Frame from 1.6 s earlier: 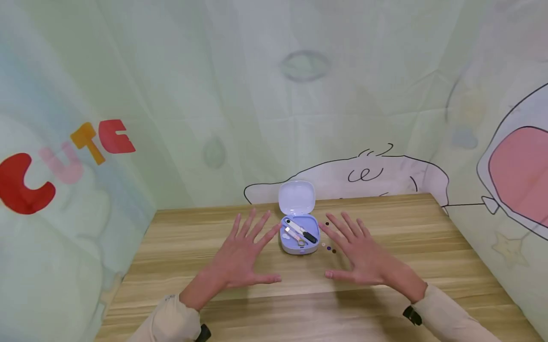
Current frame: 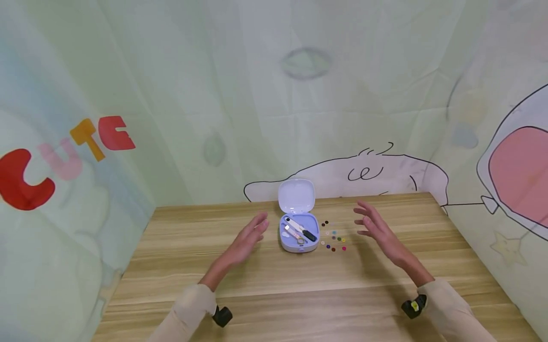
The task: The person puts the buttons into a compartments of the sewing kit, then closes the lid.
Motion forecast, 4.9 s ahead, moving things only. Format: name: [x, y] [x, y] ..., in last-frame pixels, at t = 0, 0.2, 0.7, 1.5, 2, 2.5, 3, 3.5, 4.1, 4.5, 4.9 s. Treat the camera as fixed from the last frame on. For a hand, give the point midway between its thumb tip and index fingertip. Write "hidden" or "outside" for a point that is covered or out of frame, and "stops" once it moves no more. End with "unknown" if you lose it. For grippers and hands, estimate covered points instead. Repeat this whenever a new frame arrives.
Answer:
pink button: [344, 248] [344, 248] [344, 248] [344, 248] [344, 248] [344, 248] [344, 248] [343, 249] [344, 250] [338, 241] [330, 228]
left hand: [257, 215] [258, 217] [264, 226] [273, 231] stops
right hand: [349, 209] [351, 211] [349, 216] [346, 224] [340, 236] [335, 243] [334, 247] [332, 248] [332, 249] [330, 238] [320, 226]

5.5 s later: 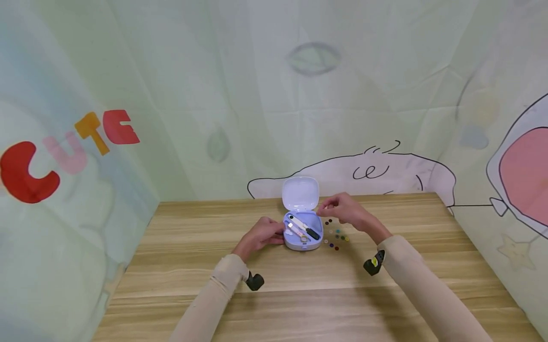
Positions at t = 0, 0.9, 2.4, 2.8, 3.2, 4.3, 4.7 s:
pink button: [318, 214] [308, 220] stops
yellow button: [348, 238] [348, 238] [348, 238] [347, 238] [346, 239] [339, 229] [330, 218]
right hand: [308, 213] [300, 209] [336, 237] [335, 238] [335, 239] [328, 226] [319, 214]

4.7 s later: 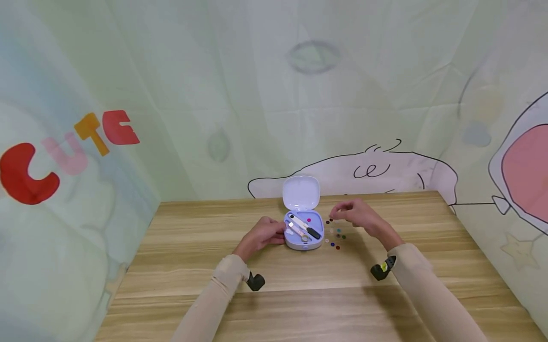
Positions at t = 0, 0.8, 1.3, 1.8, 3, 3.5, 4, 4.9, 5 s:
yellow button: [330, 218] [313, 220] stops
right hand: [320, 214] [308, 204] [318, 206] [325, 213] [326, 221] [326, 222] [325, 219] [311, 212] [310, 212]

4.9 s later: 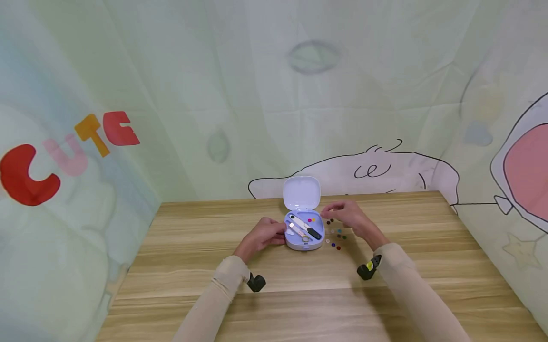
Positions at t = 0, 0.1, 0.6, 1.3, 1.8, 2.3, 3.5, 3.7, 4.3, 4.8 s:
gray button: [339, 236] [339, 236] [339, 236] [339, 236] [339, 236] [339, 236] [338, 235] [338, 236] [335, 235] [326, 224]
right hand: [312, 213] [310, 212] [308, 208] [319, 214] [324, 222] [326, 227] [327, 233] [327, 234] [325, 231] [315, 221]

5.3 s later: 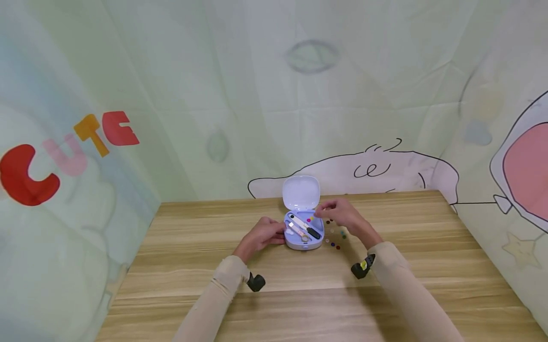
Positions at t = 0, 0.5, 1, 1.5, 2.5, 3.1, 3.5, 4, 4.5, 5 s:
right hand: [306, 213] [304, 207] [310, 206] [321, 212] [333, 235] [333, 237] [334, 238] [334, 239] [333, 237] [328, 227]

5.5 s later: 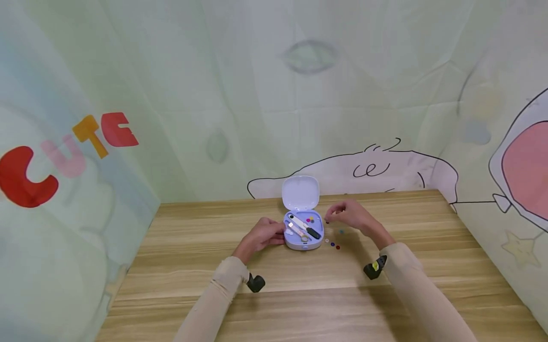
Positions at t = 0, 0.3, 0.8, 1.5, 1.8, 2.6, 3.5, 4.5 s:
green button: [325, 219] [320, 216] [314, 212] [313, 216] stops
right hand: [316, 217] [311, 214] [305, 211] [307, 205] [312, 208] [323, 218] [330, 230] [331, 232]

